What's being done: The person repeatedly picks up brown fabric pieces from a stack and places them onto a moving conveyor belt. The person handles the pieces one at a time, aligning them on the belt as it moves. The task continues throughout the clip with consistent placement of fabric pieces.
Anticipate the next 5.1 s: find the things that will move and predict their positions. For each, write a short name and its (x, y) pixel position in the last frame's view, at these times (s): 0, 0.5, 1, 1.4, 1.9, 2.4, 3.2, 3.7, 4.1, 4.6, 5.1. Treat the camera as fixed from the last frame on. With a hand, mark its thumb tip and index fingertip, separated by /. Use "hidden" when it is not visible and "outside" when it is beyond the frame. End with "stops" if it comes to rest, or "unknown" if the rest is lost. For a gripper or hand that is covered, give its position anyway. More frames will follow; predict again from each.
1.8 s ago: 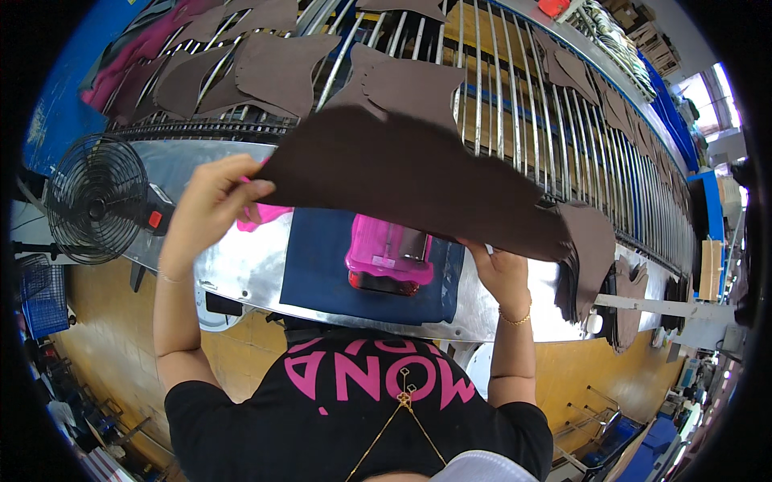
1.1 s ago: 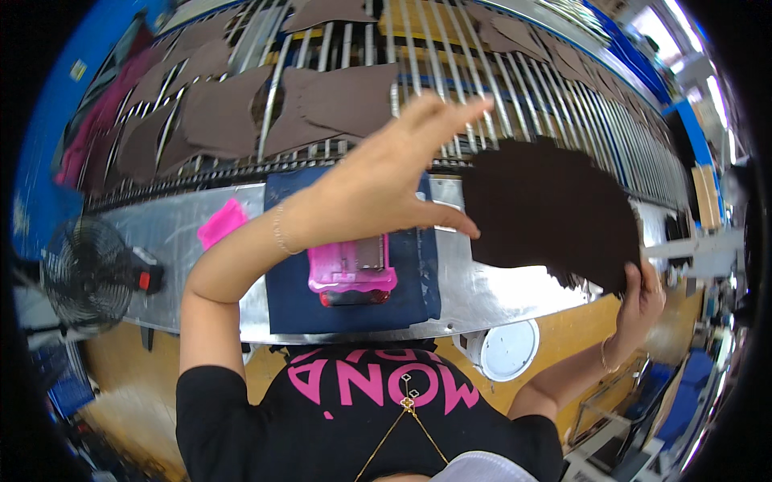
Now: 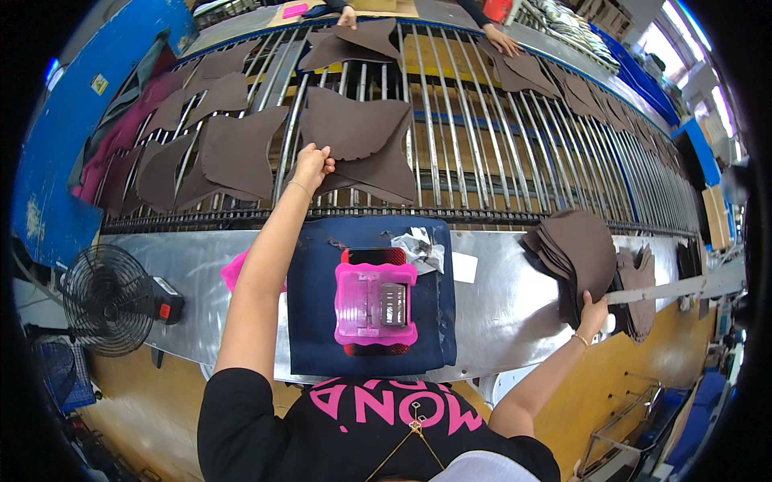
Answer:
brown scalloped fabric piece: (352, 124) (335, 138) stops
brown scalloped fabric piece: (579, 251) (595, 158) (352, 182) (373, 242) (523, 312) (500, 148) (458, 166) stops
brown scalloped fabric piece: hidden (579, 252) (579, 252) (579, 252) (579, 252) (579, 252) (579, 252) (594, 253) (584, 220) (586, 186) (674, 220)
brown scalloped fabric piece: hidden hidden hidden hidden hidden hidden hidden hidden (556, 259) (556, 259) (522, 263)
left hand: (329, 145)/(326, 145) (403, 149)/(396, 125) (197, 227)/(198, 211) (245, 276)/(247, 264) (404, 303)/(400, 296) (313, 266)/(313, 230) (280, 257)/(279, 227) (286, 264)/(285, 230) (385, 223)/(379, 183) (495, 230)/(489, 188) (521, 244)/(518, 231)
right hand: (588, 293)/(602, 298) (630, 258)/(633, 244) (406, 288)/(412, 274) (447, 296)/(446, 290) (558, 312)/(560, 307) (550, 183)/(554, 174) (587, 276)/(601, 287) (597, 284)/(606, 280) (618, 246)/(620, 220) (656, 226)/(655, 199) (709, 303)/(715, 292)

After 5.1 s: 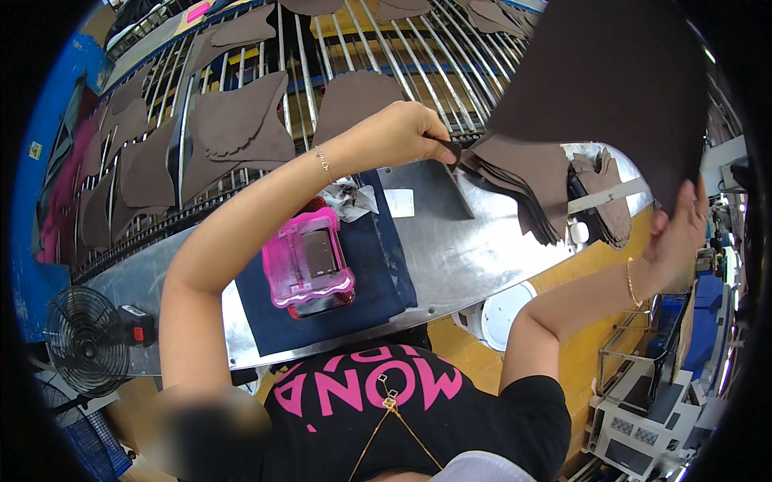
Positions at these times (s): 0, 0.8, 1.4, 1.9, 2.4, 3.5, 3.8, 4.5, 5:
brown scalloped fabric piece: (609, 78) (627, 90) (261, 128) (304, 225) (457, 267) (163, 78) (178, 84) (162, 93) (162, 93)
brown scalloped fabric piece: (458, 181) (523, 158) stops
left hand: (446, 158)/(441, 147) (464, 131)/(463, 94) (116, 238)/(115, 221) (218, 277)/(217, 276) (345, 255)/(340, 251) (172, 266)/(165, 252) (171, 268)/(166, 256) (156, 264)/(152, 252) (149, 264)/(156, 252)
right hand: (690, 187)/(694, 176) (676, 217)/(682, 205) (327, 236)/(327, 220) (412, 232)/(404, 229) (546, 238)/(544, 231) (204, 65)/(202, 63) (216, 68)/(214, 65) (339, 105)/(339, 90) (542, 196)/(561, 203)

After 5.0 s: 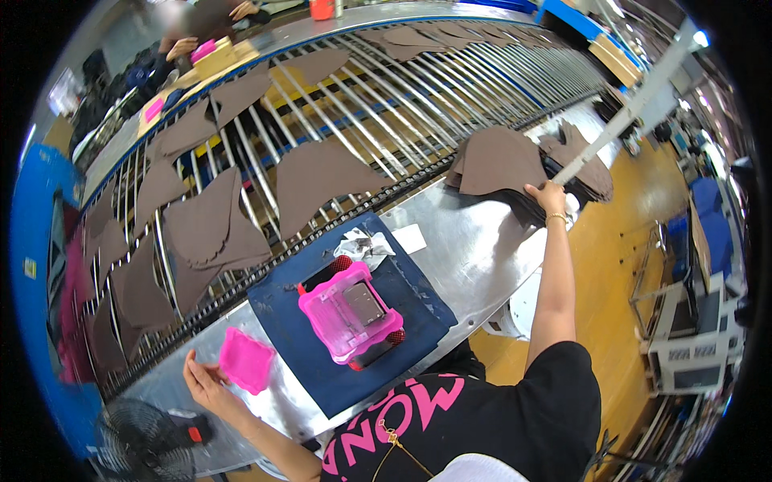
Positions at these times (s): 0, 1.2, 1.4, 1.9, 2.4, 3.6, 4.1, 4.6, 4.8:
brown scalloped fabric piece: (501, 160) (252, 248) (288, 240) (483, 222) (406, 115) (267, 194) stops
brown scalloped fabric piece: hidden (474, 203) (474, 203) (474, 203) hidden (506, 162) (464, 100) (260, 207) (273, 245)
left hand: (192, 361)/(194, 349) (184, 368)/(183, 358) (220, 359)/(222, 355) (362, 308)/(360, 299) (253, 144)/(242, 125) (193, 304)/(184, 287) (245, 298)/(239, 281) (173, 351)/(179, 344) (182, 370)/(184, 364)
right hand: (527, 188)/(545, 188) (358, 290)/(358, 281) (395, 274)/(395, 270) (511, 244)/(512, 236) (489, 115)/(486, 108) (534, 187)/(549, 188) (521, 129)/(522, 117) (355, 266)/(354, 247) (361, 282)/(343, 278)

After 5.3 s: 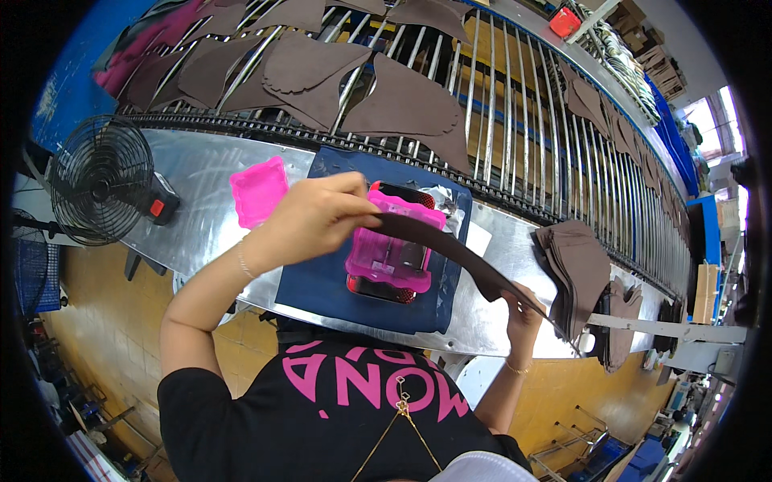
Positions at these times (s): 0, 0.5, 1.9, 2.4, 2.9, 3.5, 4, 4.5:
brown scalloped fabric piece: (464, 259) (595, 216) (393, 85) stops
brown scalloped fabric piece: (579, 263) (579, 263) (579, 263) (601, 268) (653, 162) (427, 124) (486, 267) (558, 102)
left hand: (368, 223)/(370, 217) (538, 124)/(543, 118) (316, 111)/(319, 74) (346, 133)/(357, 92) (430, 126)/(434, 86) (242, 134)/(247, 122) (380, 215)/(384, 207) (389, 162)/(397, 121)
right hand: (505, 297)/(505, 285) (591, 282)/(593, 276) (579, 279)/(589, 289) (596, 317)/(599, 320) (640, 239)/(648, 229) (435, 232)/(440, 225) (509, 291)/(511, 285) (622, 219)/(623, 208)

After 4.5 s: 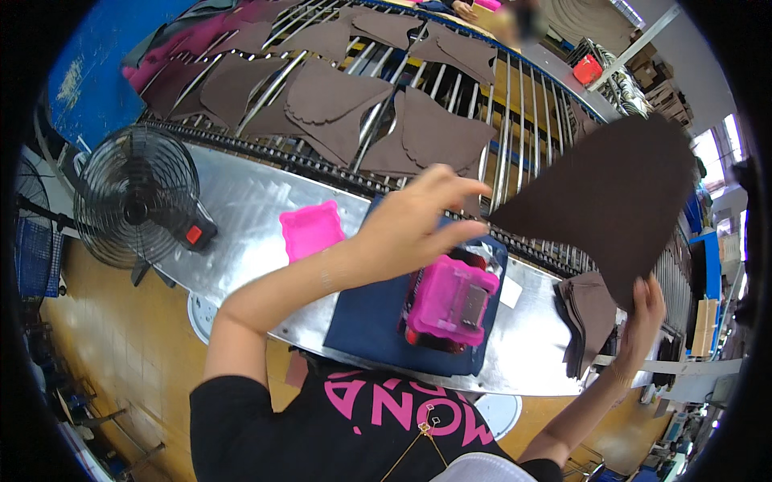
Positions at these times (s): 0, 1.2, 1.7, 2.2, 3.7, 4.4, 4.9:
brown scalloped fabric piece: (615, 199) (400, 60) stops
brown scalloped fabric piece: (594, 307) (594, 307) (594, 307) (595, 312) (545, 203) (509, 327) (615, 329)
left hand: (474, 235)/(485, 198) (313, 203)/(309, 184) (290, 197)/(295, 182) (339, 214)/(345, 200) (366, 155)/(369, 154) (399, 265)/(402, 260) (540, 314)/(544, 297)
right hand: (640, 283)/(641, 272) (471, 81)/(470, 75) (588, 315)/(593, 318) (590, 345)/(590, 358) (519, 290)/(530, 288) (518, 339)/(520, 327) (628, 361)/(626, 362)

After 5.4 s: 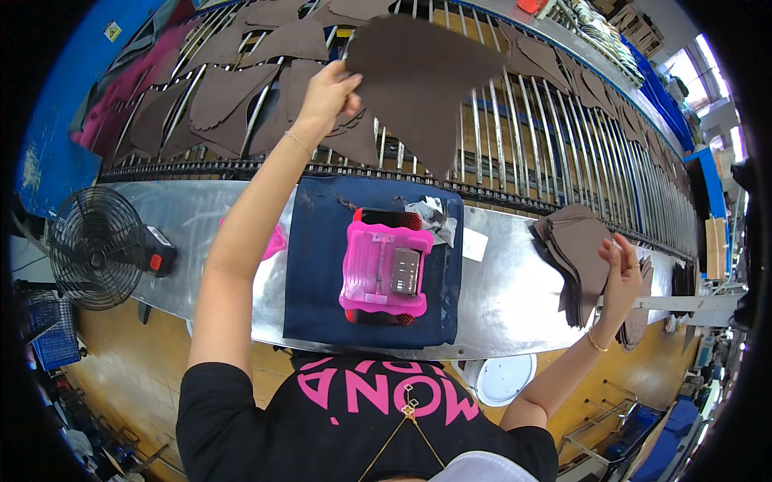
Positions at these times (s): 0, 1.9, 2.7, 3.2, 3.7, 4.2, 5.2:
brown scalloped fabric piece: (420, 82) (322, 103) stops
brown scalloped fabric piece: (581, 247) (605, 180) (426, 217) (550, 297) (459, 37) (374, 34) (403, 49)
left hand: (368, 75)/(363, 66) (427, 144)/(425, 96) (274, 221)/(273, 219) (425, 267)/(422, 255) (297, 205)/(292, 186) (308, 244)/(303, 226) (295, 217)/(295, 200)
right hand: (618, 249)/(619, 238) (625, 247)/(623, 229) (468, 273)/(468, 263) (589, 315)/(589, 310) (513, 106)/(512, 99) (409, 57)/(407, 55) (584, 294)/(593, 304)

